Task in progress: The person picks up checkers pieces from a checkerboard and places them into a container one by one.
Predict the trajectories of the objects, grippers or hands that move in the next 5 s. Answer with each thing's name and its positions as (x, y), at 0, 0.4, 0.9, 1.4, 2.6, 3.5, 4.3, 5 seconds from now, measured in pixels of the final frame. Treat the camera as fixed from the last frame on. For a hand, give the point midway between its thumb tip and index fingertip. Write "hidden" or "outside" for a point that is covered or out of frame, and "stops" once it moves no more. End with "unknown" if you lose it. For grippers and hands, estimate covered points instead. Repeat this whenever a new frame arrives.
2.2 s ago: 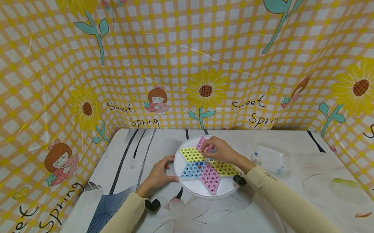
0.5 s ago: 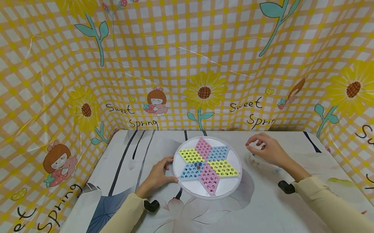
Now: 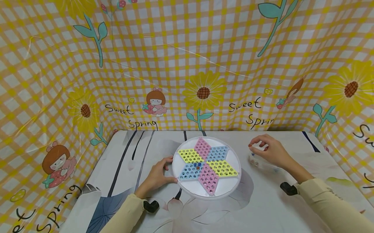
red marble: (250, 146) (253, 146) (255, 146) (255, 148) hidden hidden hidden (278, 164)
right hand: (259, 147) (261, 146) (263, 147) (262, 149) (262, 145) (255, 144) (241, 145) (222, 150)

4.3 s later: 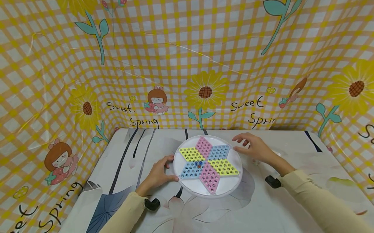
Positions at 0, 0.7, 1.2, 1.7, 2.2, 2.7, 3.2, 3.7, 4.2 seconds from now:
right hand: (242, 145) (223, 149) (213, 152) (210, 156) (210, 161) (210, 162) (210, 163) (210, 162) (209, 157)

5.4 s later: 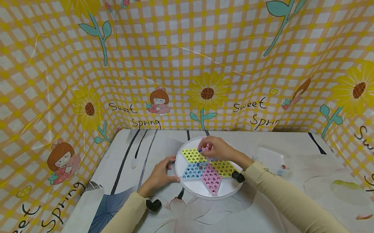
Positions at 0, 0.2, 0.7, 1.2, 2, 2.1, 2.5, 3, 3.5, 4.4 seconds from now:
dark blue marble: (200, 150) (202, 149) (212, 146) (229, 143) (255, 141) (257, 141) (261, 142) (261, 143) (259, 145) (259, 147)
right hand: (210, 151) (211, 150) (222, 147) (238, 145) (264, 142) (265, 142) (269, 143) (269, 144) (267, 146) (267, 148)

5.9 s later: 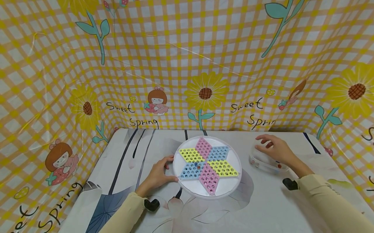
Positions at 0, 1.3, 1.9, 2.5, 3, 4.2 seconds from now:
right hand: (264, 142) (245, 142) (228, 147) (218, 152) (212, 160) (209, 168)

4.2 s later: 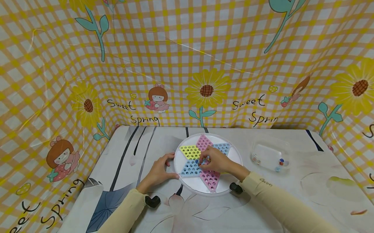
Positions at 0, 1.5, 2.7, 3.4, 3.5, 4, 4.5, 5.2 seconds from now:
amber marble: (199, 164) (199, 158) (203, 151) (215, 147) (217, 146) (231, 143) (248, 141) (261, 142)
right hand: (210, 166) (211, 158) (213, 152) (225, 148) (227, 148) (241, 144) (257, 143) (269, 143)

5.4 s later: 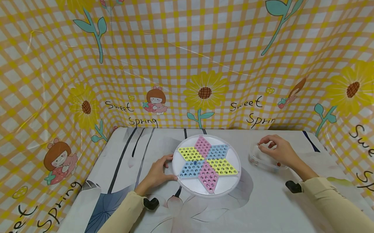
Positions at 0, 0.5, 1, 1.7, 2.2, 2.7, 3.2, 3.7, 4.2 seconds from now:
amber marble: (259, 144) (257, 146) (257, 147) (253, 152) stops
right hand: (267, 145) (266, 148) (265, 148) (264, 143) (262, 140) (254, 138) (239, 139) (226, 140) (217, 142)

